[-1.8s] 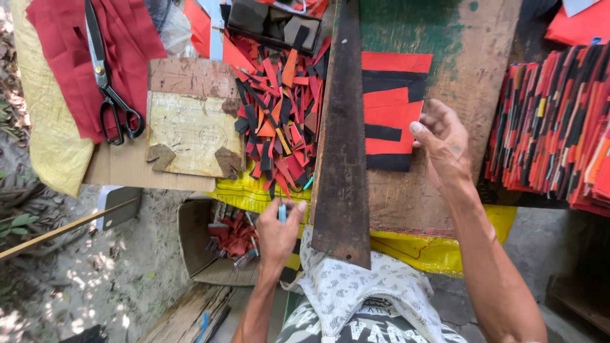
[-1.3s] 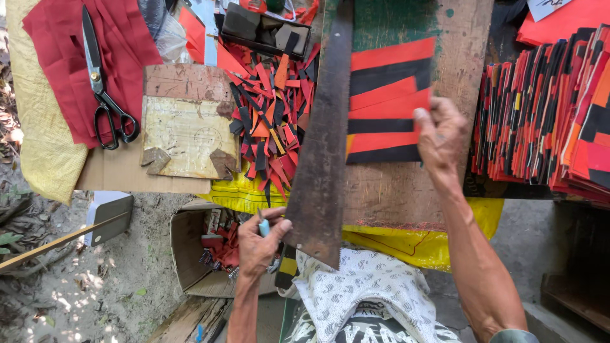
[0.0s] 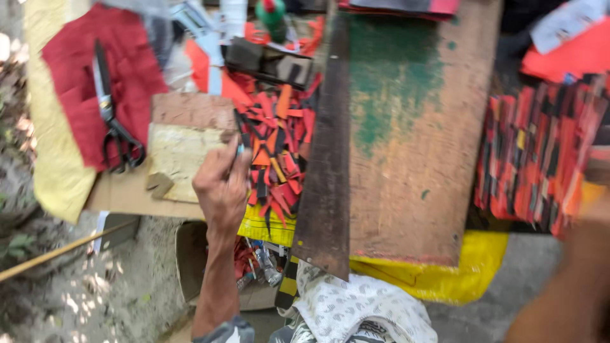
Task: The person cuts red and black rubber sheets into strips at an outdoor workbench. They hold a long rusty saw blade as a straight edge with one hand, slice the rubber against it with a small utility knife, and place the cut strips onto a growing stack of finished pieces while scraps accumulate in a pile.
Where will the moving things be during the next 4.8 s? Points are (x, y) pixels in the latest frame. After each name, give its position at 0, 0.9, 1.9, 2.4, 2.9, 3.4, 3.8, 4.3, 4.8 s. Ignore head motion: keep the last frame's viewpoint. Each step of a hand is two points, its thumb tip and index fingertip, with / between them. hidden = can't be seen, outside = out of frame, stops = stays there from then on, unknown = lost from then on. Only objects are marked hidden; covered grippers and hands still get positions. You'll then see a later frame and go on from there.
small blue utility knife: (239, 150) (222, 85) (239, 80) (251, 85) (232, 70) (222, 73) (247, 83) (243, 161) (252, 178)
left hand: (247, 158)/(241, 141) (230, 67)/(231, 67) (244, 72)/(244, 91) (246, 65)/(253, 85) (236, 58)/(244, 83) (229, 66)/(225, 68) (245, 75)/(251, 86) (237, 140)/(248, 150) (247, 160)/(259, 170)
right hand: (536, 156)/(573, 127) (294, 89)/(288, 57) (292, 97)/(285, 54) (295, 89)/(291, 51) (292, 88)/(293, 68) (291, 89)/(287, 43) (293, 85)/(289, 38) (367, 6)/outside outside

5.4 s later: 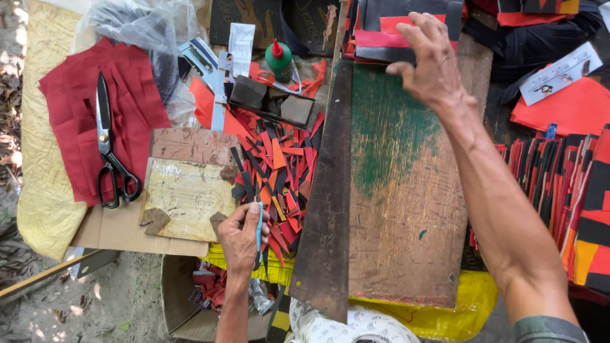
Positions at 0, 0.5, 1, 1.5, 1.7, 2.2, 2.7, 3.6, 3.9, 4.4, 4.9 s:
small blue utility knife: (259, 224) (259, 221) (258, 221) (261, 248) (283, 279) (297, 258) (225, 290) (242, 284) (295, 284) (302, 284) (299, 299)
long rusty saw blade: (330, 190) (330, 190) (330, 190) (330, 190) (330, 190) (331, 189) (257, 197) (276, 201) (338, 220) (337, 216) (335, 212)
black rubber sheet with red and crimson stripes: (405, 19) (405, 11) (457, 5) (376, 157) (375, 157) (405, 184) (366, 176) (363, 177) (366, 177) (361, 183) (360, 183)
left hand: (254, 206)/(265, 212) (255, 204)/(264, 210) (255, 201)/(264, 208) (283, 239)/(271, 242) (305, 277)/(289, 266) (314, 256)/(306, 257) (246, 275)/(247, 270) (260, 274)/(263, 272) (312, 278)/(314, 288) (316, 276)/(316, 288) (311, 287)/(312, 301)
right hand: (380, 60)/(394, 10) (408, 29)/outside outside (406, 187)/(435, 159) (383, 174)/(437, 141) (433, 197)/(439, 178) (399, 183)/(402, 161) (397, 181)/(407, 162) (397, 181)/(407, 161) (347, 173)/(360, 147) (328, 176)/(333, 146)

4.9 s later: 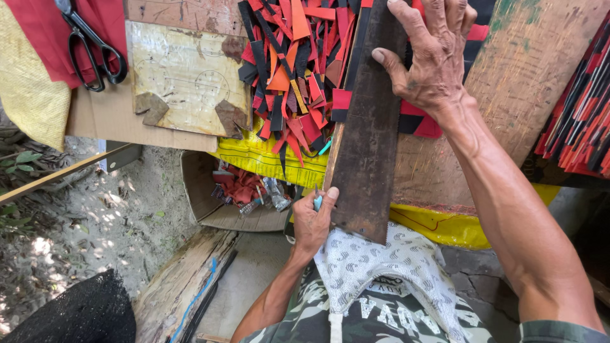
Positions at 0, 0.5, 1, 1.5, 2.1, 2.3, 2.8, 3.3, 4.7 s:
small blue utility knife: (318, 201) (316, 201) (317, 200) (316, 199) (316, 200) (318, 202) (318, 200) (317, 200) (311, 106)
long rusty saw blade: (372, 103) (373, 92) (372, 90) (372, 89) (371, 88) (371, 90) (371, 89) (371, 89) (377, 83)
left hand: (333, 190)/(333, 204) (334, 190)/(331, 206) (334, 190)/(332, 209) (334, 190)/(331, 209) (335, 189)/(333, 207) (338, 195)/(337, 207) (335, 191)/(333, 208) (337, 191)/(332, 209) (320, 106)/(310, 74)
right hand: (368, 49)/outside (372, 50)/outside (373, 50)/outside (377, 50)/outside (377, 49)/outside (379, 50)/outside (378, 49)/outside (378, 49)/outside (359, 101)/outside

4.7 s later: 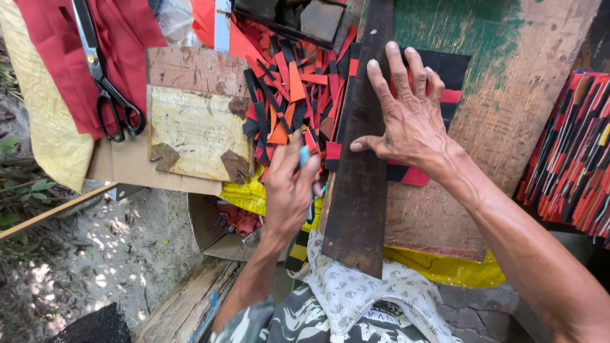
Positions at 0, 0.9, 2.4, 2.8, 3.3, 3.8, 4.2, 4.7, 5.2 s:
small blue utility knife: (306, 160) (358, 63) (348, 120) (346, 133) (339, 169) (333, 191) (325, 185) (356, 63) (359, 66)
left hand: (314, 161)/(305, 132) (360, 62)/(362, 58) (348, 126)/(349, 127) (347, 140)/(347, 137) (337, 180)/(337, 164) (333, 201)/(333, 186) (324, 190)/(326, 179) (359, 60)/(364, 61) (360, 59)/(360, 68)
right hand: (350, 152)/(371, 60) (358, 154)/(372, 64) (366, 153)/(370, 64) (359, 164)/(373, 64) (352, 161)/(375, 64) (351, 160)/(374, 63) (354, 161)/(374, 60) (360, 155)/(372, 63) (361, 155)/(370, 63)

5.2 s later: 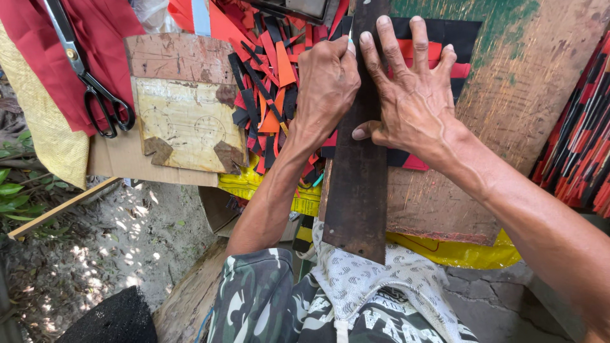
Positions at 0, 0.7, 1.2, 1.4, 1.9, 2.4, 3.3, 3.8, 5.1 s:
small blue utility knife: (351, 43) (343, 100) (339, 121) (340, 123) (333, 165) (330, 181) (349, 41) (351, 44) (339, 128)
left hand: (352, 36)/(353, 45) (343, 104)/(343, 106) (341, 126)/(342, 124) (339, 133)/(339, 134) (332, 174)/(334, 162) (329, 189)/(331, 176) (351, 38)/(361, 53) (353, 38)/(348, 59) (339, 133)/(337, 139)
right hand: (360, 141)/(365, 38) (364, 138)/(366, 36) (357, 148)/(365, 46) (355, 147)/(365, 44) (349, 149)/(365, 43) (350, 148)/(365, 45) (362, 144)/(368, 41) (361, 142)/(367, 38) (357, 150)/(358, 49)

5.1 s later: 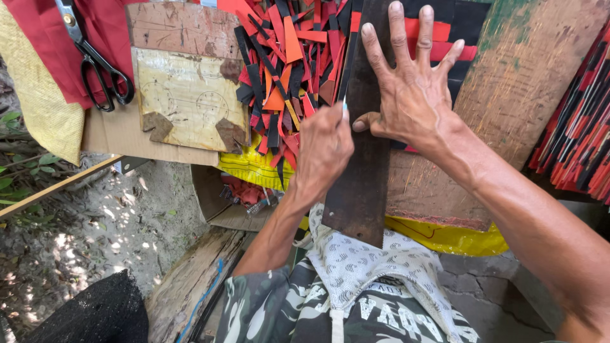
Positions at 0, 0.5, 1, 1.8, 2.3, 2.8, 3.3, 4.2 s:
small blue utility knife: (344, 108) (339, 139) (338, 142) (321, 108) (327, 90) (338, 127) (339, 126) (334, 155)
left hand: (344, 113)/(342, 119) (337, 144)/(339, 140) (338, 146)/(338, 137) (336, 108)/(322, 88) (338, 89)/(326, 64) (341, 135)/(343, 124) (341, 133)/(344, 124) (335, 158)/(337, 160)
right hand: (361, 132)/(367, 27) (357, 131)/(371, 24) (357, 131)/(355, 37) (358, 131)/(357, 39) (357, 131)/(357, 40) (356, 131)/(347, 51) stops

